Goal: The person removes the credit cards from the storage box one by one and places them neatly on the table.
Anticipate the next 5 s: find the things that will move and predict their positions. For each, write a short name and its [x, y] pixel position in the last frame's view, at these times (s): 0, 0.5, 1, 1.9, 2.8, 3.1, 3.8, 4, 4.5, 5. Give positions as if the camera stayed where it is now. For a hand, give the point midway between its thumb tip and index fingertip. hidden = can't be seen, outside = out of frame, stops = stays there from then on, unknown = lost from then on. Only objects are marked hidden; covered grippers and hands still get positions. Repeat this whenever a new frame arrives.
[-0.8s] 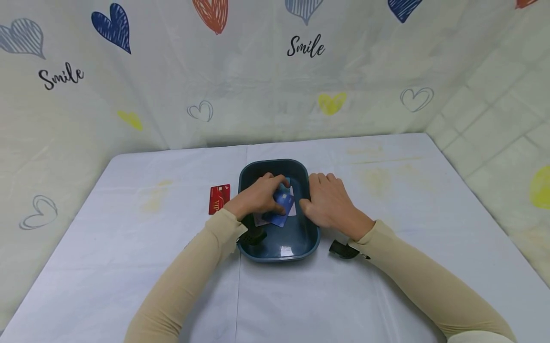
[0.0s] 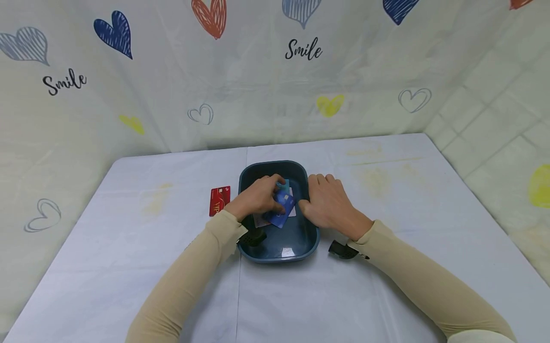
dark blue VIP card: [279, 210] [281, 207] [281, 204] [282, 204] [287, 200] [288, 200] [286, 200] [285, 199] [283, 201] [279, 201]
left hand: [293, 196] [292, 196] [291, 193] [290, 192] [291, 194] [291, 194] [290, 193] [289, 193] [286, 193] [281, 192]

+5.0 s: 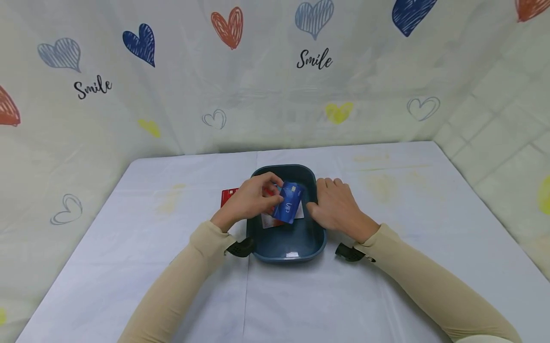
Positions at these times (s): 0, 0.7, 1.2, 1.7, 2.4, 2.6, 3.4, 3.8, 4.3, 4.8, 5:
dark blue VIP card: [288, 203] [282, 200] [274, 198] [265, 192] [241, 187] [236, 187] [220, 185] [213, 187] [209, 192] [207, 197] [207, 198]
left hand: [290, 194] [282, 192] [275, 190] [264, 184] [238, 180] [233, 181] [216, 180] [210, 181] [206, 186] [205, 190] [206, 192]

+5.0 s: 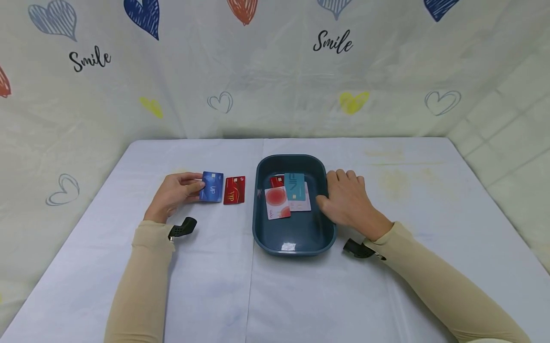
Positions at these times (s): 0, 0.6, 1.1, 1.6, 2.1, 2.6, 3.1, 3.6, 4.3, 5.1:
left hand: [210, 180] [212, 183] [212, 184] [212, 185] [212, 185] [210, 183] [209, 183] [213, 176] [234, 166] [269, 170]

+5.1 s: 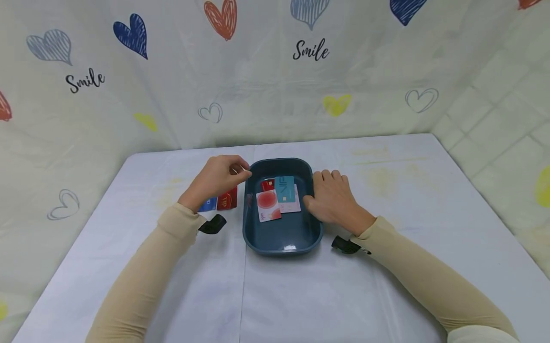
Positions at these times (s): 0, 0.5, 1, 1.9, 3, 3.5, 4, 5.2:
left hand: [256, 174] [276, 187] [283, 191] [287, 199] [289, 203] [289, 200] [287, 198] [289, 195]

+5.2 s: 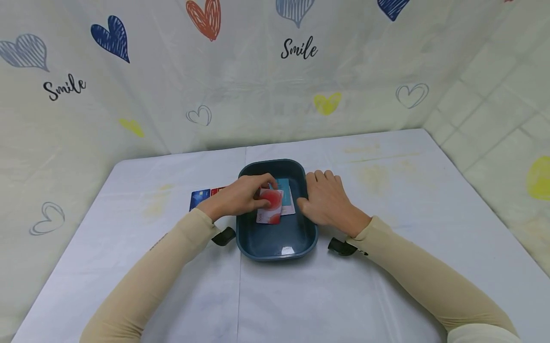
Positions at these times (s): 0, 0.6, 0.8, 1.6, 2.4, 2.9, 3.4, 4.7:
white card with pink-red circle: [270, 207] [269, 208] [268, 208] [266, 209] [261, 206] [261, 207] [253, 202] [218, 186]
left hand: [281, 198] [280, 198] [281, 199] [277, 198] [273, 198] [272, 198] [262, 193] [215, 173]

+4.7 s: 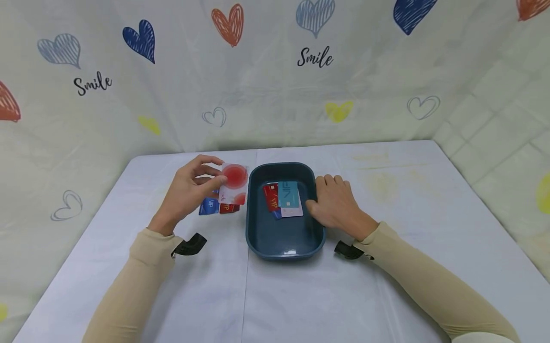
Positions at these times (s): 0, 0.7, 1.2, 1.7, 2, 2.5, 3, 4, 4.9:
white card with pink-red circle: [233, 184] [216, 177] [203, 177] [196, 181] [193, 185] [191, 192] [190, 197] stops
left hand: [231, 171] [211, 164] [197, 165] [192, 170] [190, 174] [190, 181] [189, 186] stops

